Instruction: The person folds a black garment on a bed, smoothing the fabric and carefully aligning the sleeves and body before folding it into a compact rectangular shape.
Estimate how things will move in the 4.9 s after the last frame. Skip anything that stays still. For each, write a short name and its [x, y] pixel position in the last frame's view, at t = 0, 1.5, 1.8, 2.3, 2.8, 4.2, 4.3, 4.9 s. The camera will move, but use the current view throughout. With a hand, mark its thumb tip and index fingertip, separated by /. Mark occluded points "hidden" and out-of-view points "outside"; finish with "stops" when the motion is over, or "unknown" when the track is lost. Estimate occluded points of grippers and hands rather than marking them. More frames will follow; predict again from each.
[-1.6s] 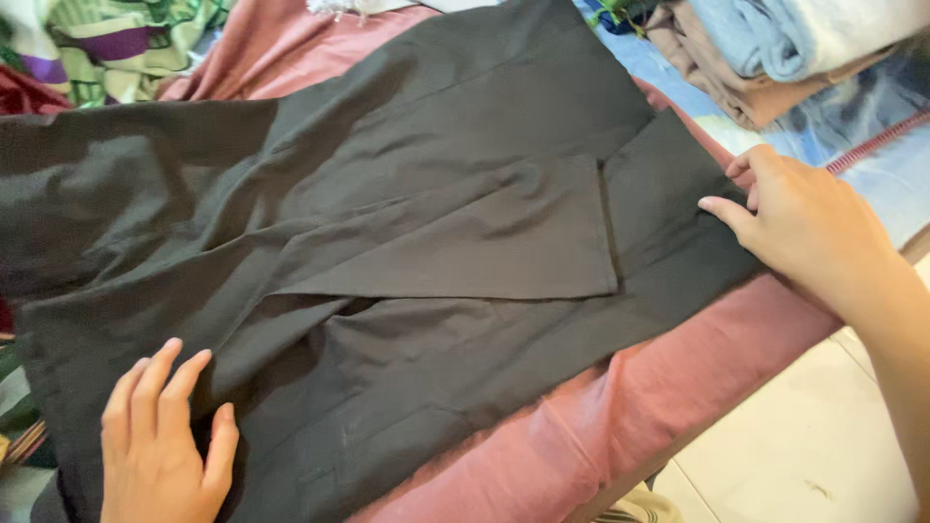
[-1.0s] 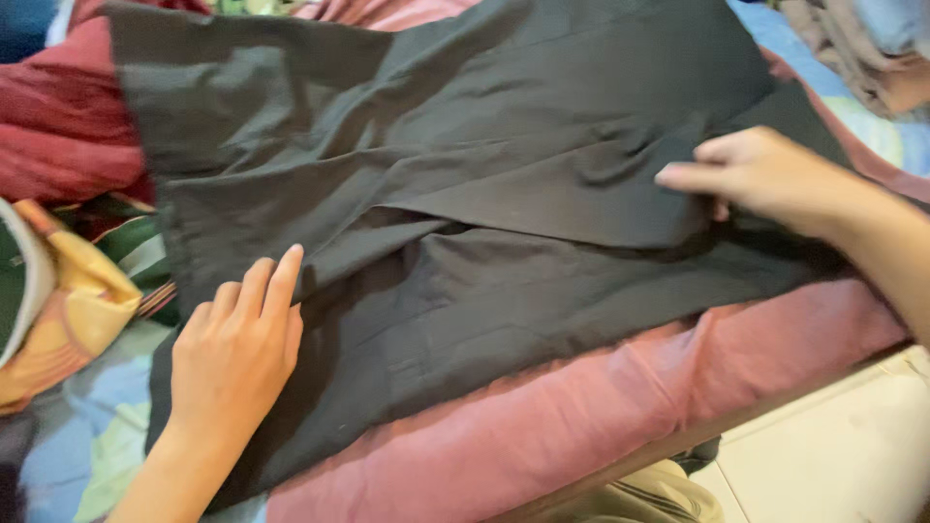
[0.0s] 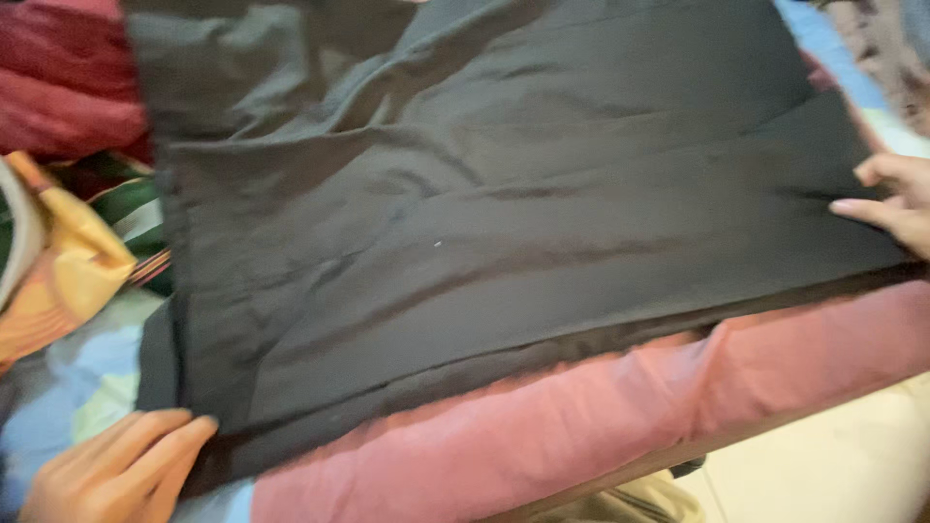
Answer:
black long-sleeved shirt: [472, 211] [483, 207] [487, 217] [505, 209] [505, 209] [505, 209] [505, 209] [491, 212]
left hand: [182, 449]/[196, 424] [425, 263]/[397, 231] [407, 270]/[415, 190] [431, 325]/[439, 227] [364, 115]/[354, 90] [486, 86]/[477, 39] [445, 60]/[437, 16] [439, 104]/[406, 30]
right hand: [835, 212]/[848, 204] [552, 203]/[571, 175] [540, 211]/[551, 185] [571, 184]/[567, 125] [616, 89]/[625, 71] [574, 41]/outside [577, 41]/outside [582, 44]/[596, 2]

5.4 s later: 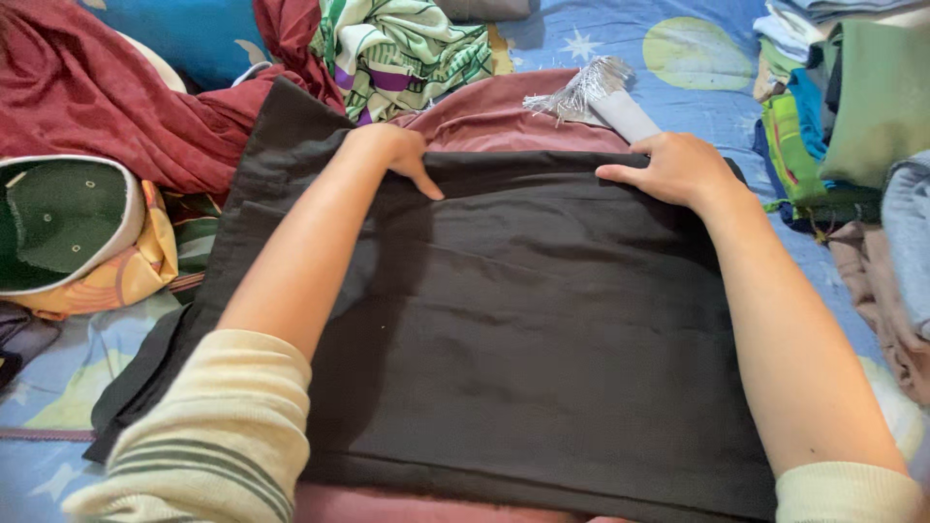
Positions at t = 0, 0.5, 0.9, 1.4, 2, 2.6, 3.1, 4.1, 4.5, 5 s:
black long-sleeved shirt: [487, 305] [483, 300] [485, 349] [431, 341] [397, 335] [383, 310] [408, 326] [455, 307] [469, 315] [460, 329]
left hand: [430, 204]/[406, 167] [333, 173]/[321, 137] [249, 348]/[271, 313] [187, 374]/[227, 329] [263, 255]/[247, 230] [158, 224]/[162, 227] [160, 353]/[167, 351] [261, 233]/[262, 245] [256, 279]/[269, 270] [277, 229]/[264, 210]
right hand: [603, 178]/[633, 155] [616, 184]/[636, 153] [694, 357]/[660, 316] [724, 398]/[704, 385] [314, 194]/[299, 224] [330, 329]/[318, 325] [348, 251]/[336, 258] [349, 404]/[283, 315] [352, 443]/[321, 427] [298, 474]/[288, 473]

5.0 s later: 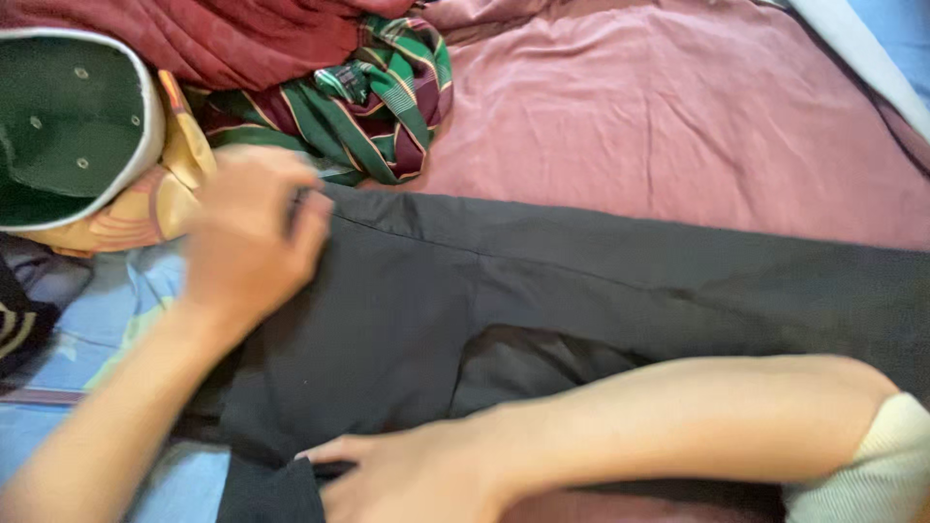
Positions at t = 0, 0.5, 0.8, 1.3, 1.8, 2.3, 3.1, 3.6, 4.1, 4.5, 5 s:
black long-sleeved shirt: [552, 334] [552, 334] [552, 334] [576, 358] [593, 260] [612, 272] [604, 267] [619, 237] [614, 246] [590, 267] [597, 249]
left hand: [330, 213]/[312, 188] [413, 277]/[409, 197] [395, 323]/[405, 212] [436, 233]/[397, 216] [368, 190]/[355, 146] [544, 334]/[577, 263] [525, 195]/[528, 161] [477, 83]/[458, 87] [373, 249]/[376, 199] [296, 186]/[303, 160] [331, 188]/[327, 178]
right hand: outside [419, 279]/[397, 192] [538, 296]/[516, 223] outside outside outside outside outside [648, 218]/[668, 109] [524, 411]/[411, 412] outside/[480, 506]

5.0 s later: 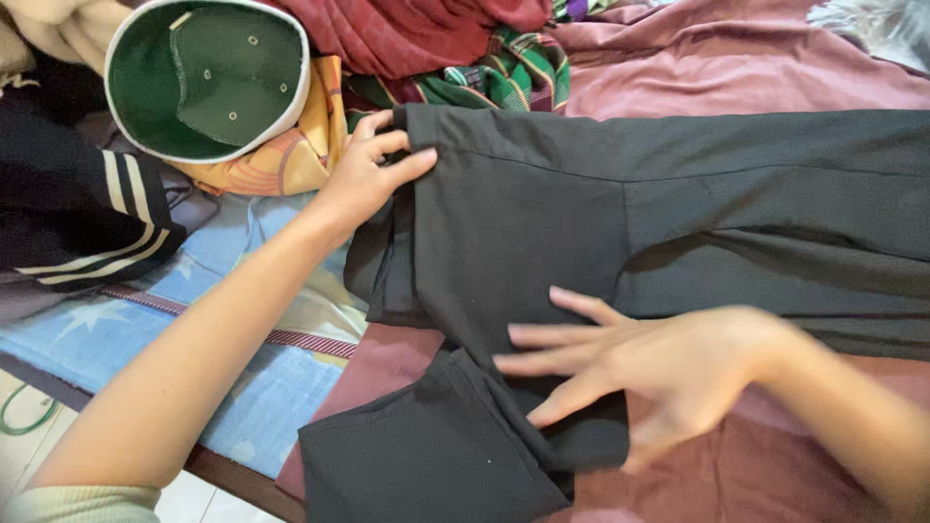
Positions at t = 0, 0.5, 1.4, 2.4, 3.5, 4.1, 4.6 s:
black long-sleeved shirt: [654, 240] [662, 222] [662, 222] [659, 236] [692, 218] [673, 228] [638, 217]
left hand: [422, 156]/[416, 152] [478, 223]/[481, 160] [440, 338]/[501, 208] [576, 162]/[594, 178] [502, 190]/[506, 156] [490, 140]/[471, 148] [462, 128]/[452, 124]
right hand: [643, 452]/[546, 422] [780, 191]/[793, 97] [527, 307]/[505, 224] [463, 274]/[465, 264] outside outside outside

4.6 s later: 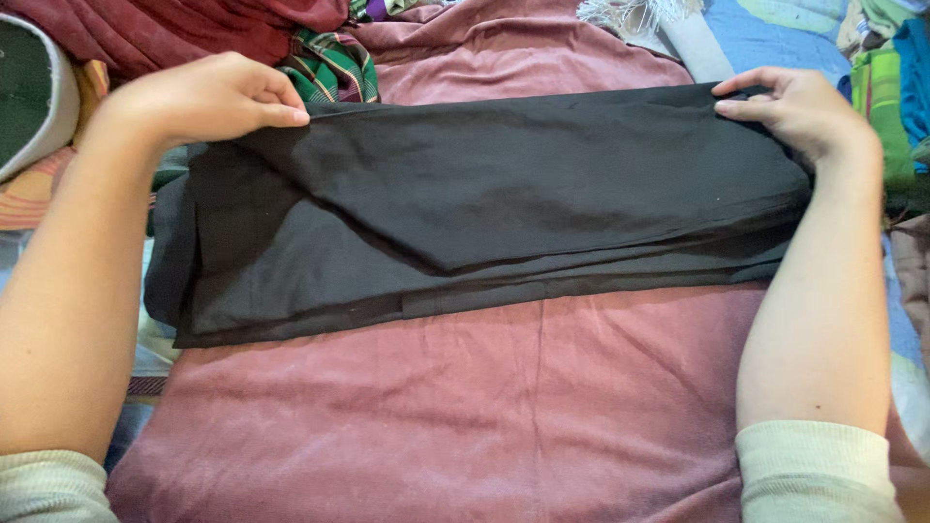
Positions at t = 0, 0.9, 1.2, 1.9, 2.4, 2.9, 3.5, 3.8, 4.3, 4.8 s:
black long-sleeved shirt: [494, 203] [487, 192] [505, 199] [486, 198] [486, 198] [535, 206] [540, 213] [487, 217] [428, 215] [412, 211]
left hand: [306, 124]/[298, 120] [463, 306]/[454, 279] [476, 229]/[472, 178] [469, 263]/[479, 158] [480, 266]/[476, 164] [405, 246]/[406, 141] [679, 252]/[727, 195] [620, 81]/[668, 108] [607, 126]/[619, 120] [598, 114]/[618, 113]
right hand: [722, 115]/[718, 95] [710, 101]/[709, 87] [738, 125]/[743, 119] [568, 134]/[579, 80] [731, 155]/[771, 93] [794, 175]/[877, 145] [835, 155]/[826, 93] [628, 222]/[624, 125] [637, 212]/[625, 157] [656, 217]/[690, 198]

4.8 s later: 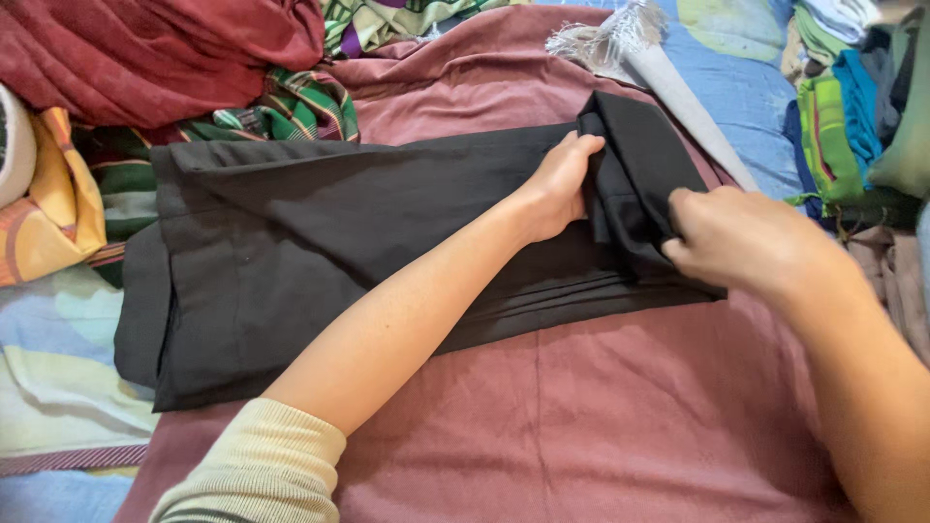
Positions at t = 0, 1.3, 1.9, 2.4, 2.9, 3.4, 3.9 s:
black long-sleeved shirt: [436, 240] [431, 223] [427, 235] [421, 237] [449, 260] [509, 293] [586, 247]
left hand: [599, 139]/[616, 136] [579, 223]/[499, 152] [569, 258]/[519, 154] [656, 390]/[740, 336] [587, 309]/[632, 266] [302, 235]/[277, 204] unknown
right hand: [666, 235]/[695, 217] [566, 206]/[551, 152] [567, 170]/[571, 121] [570, 145]/[579, 113] [616, 159]/[611, 135] [626, 224]/[630, 205] [699, 253]/[681, 263]

